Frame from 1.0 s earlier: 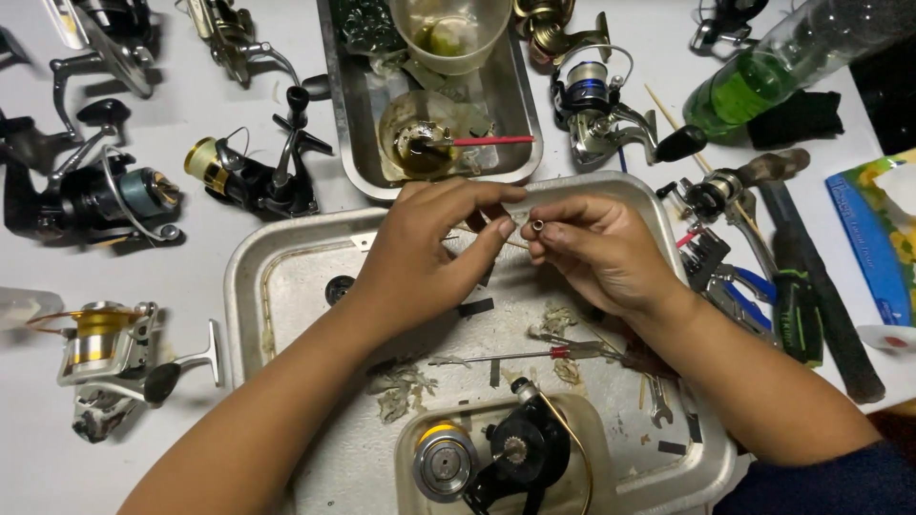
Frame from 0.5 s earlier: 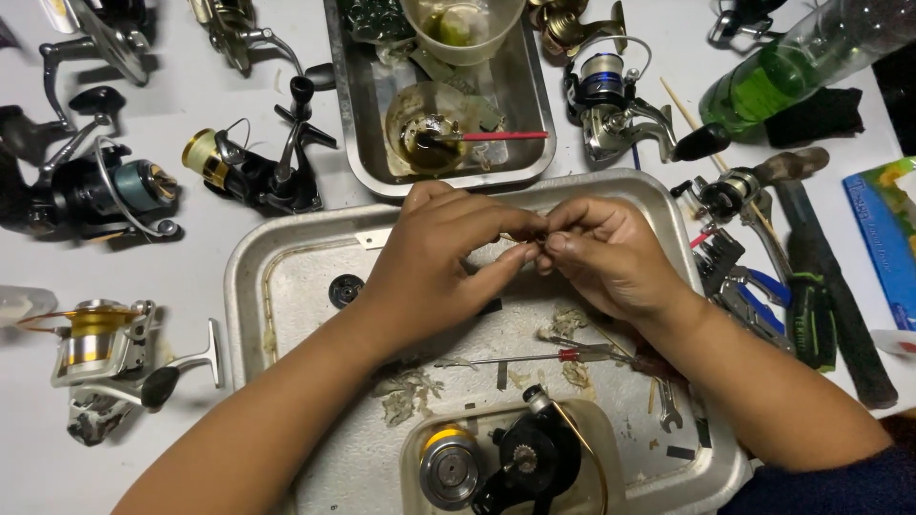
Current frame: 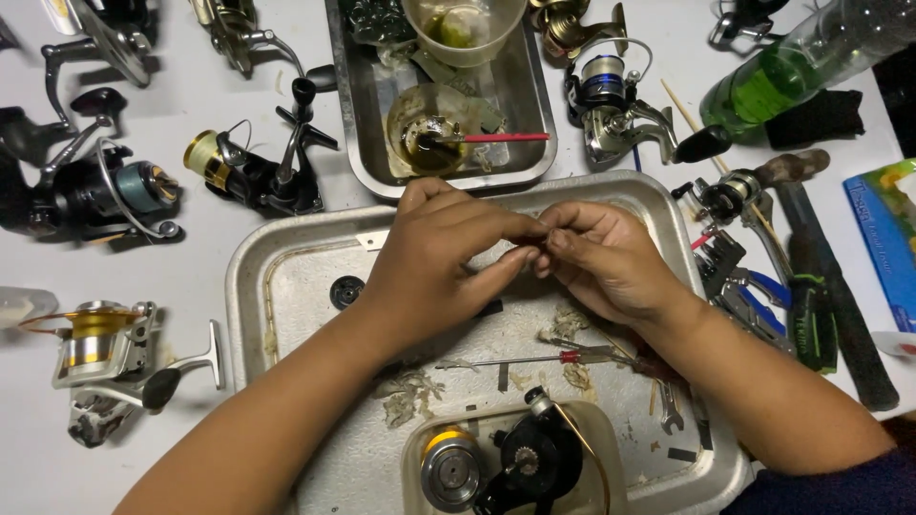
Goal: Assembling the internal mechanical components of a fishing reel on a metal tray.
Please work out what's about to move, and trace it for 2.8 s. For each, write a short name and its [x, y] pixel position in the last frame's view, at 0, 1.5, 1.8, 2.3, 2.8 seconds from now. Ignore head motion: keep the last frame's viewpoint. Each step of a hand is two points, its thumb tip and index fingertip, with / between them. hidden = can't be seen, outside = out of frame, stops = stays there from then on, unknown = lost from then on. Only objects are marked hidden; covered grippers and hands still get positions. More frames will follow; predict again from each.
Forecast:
small round metal bushing: [544, 240] [498, 195] [497, 192] [510, 220] [526, 235]
small dark sandpaper strip: hidden [493, 280] [493, 280] [495, 283] [554, 229]
left hand: [536, 258]/[538, 231] [490, 200]/[496, 186] [489, 193]/[498, 185] [504, 212]/[512, 199] [518, 240]/[530, 231]
right hand: [552, 245]/[542, 234] [500, 277]/[499, 264] [505, 274]/[505, 266] [511, 277]/[515, 274] [570, 224]/[564, 217]

